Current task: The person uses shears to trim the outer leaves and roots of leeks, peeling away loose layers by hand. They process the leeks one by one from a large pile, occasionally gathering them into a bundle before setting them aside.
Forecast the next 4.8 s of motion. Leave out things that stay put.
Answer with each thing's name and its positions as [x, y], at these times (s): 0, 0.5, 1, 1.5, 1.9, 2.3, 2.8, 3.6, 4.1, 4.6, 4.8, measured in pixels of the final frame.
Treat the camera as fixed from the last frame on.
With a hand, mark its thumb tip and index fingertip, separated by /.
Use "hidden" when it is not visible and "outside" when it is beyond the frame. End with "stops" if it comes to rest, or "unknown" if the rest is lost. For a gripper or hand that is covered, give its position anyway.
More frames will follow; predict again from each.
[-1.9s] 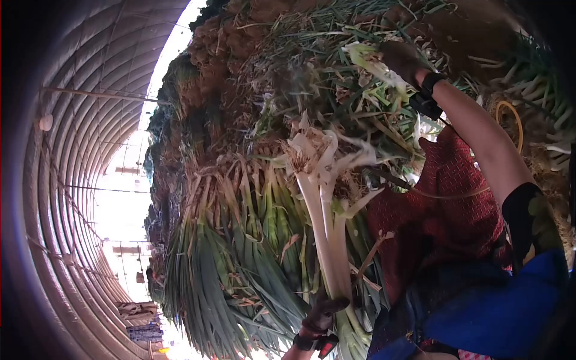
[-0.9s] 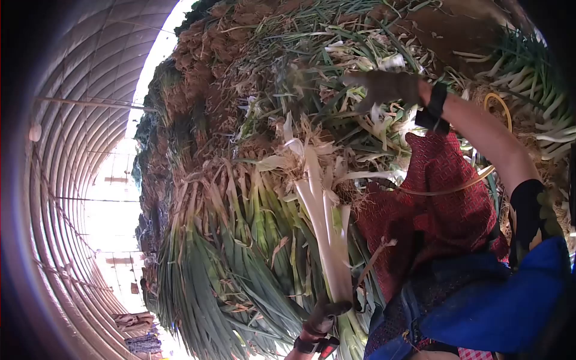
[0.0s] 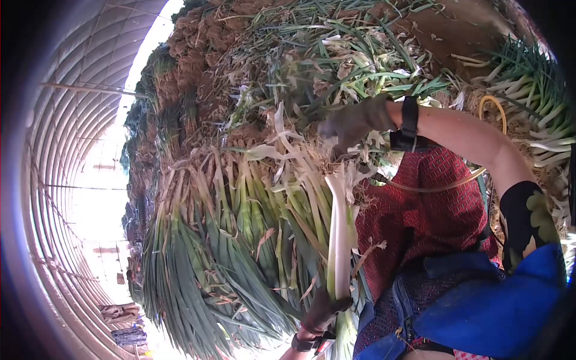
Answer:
bunch of leeks: [339, 256] [329, 262] [331, 262] [350, 260] [349, 264] [342, 265] [324, 271] [326, 259] [366, 236] [442, 46] [478, 67]
left hand: [352, 300]/[345, 280] [344, 306]/[339, 280] [341, 298]/[338, 272] [356, 298]/[363, 271] [359, 306]/[368, 283] [352, 306]/[358, 284] [340, 308]/[343, 285] [339, 290]/[342, 272] [335, 268]/[341, 259] [271, 250]/[268, 242] [302, 222]/[294, 208]
right hand: [340, 154]/[323, 135] [349, 104]/[343, 99] [337, 154]/[336, 135] [325, 160]/[334, 154] [348, 101]/[346, 89] [354, 100]/[352, 98] [415, 35]/[418, 30] [361, 96]/[352, 77] [366, 162]/[345, 159] [491, 104]/[491, 95] [504, 132]/[504, 124]

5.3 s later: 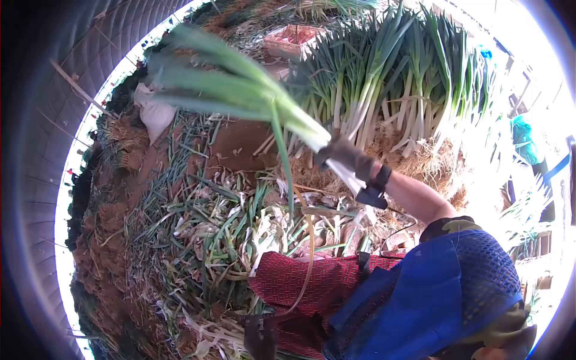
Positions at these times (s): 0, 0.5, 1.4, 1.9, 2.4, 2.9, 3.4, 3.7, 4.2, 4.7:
bunch of leeks: hidden hidden [272, 358] [256, 350] outside outside outside outside outside outside
left hand: [266, 326]/[258, 319] outside/[239, 355] [272, 359]/outside [255, 339]/[250, 349] outside outside outside outside outside outside
right hand: [317, 159]/[317, 155] [369, 91]/[373, 81] [273, 332]/[262, 330] [270, 326]/[262, 323] [267, 327]/[262, 324] [266, 344]/[267, 333] [259, 354]/[260, 345] outside/[259, 358] outside outside

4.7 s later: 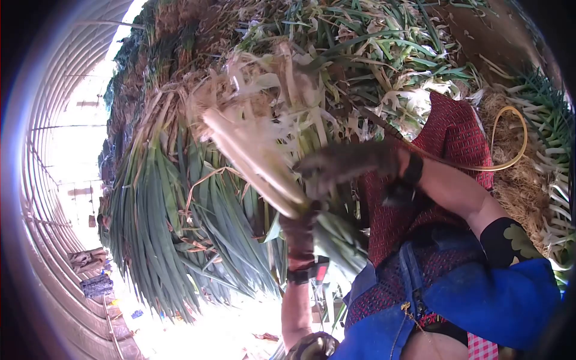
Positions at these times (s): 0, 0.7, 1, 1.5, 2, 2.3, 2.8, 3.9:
bunch of leeks: [292, 202] [230, 222] [267, 193] [312, 174] [308, 229] [303, 249] [310, 241] [355, 237]
left hand: [314, 204]/[302, 197] [239, 231]/[240, 217] [280, 201]/[281, 189] [326, 199]/[329, 186] [325, 274]/[324, 239] [325, 285]/[320, 251] [326, 278]/[321, 250] [368, 284]/[371, 241]
right hand: [310, 180]/[301, 161] [332, 120]/[337, 124] [306, 152]/[314, 150] [311, 154]/[317, 139] [332, 193]/[320, 190] [364, 43]/[362, 38] [394, 23]/outside [404, 97]/[397, 85]

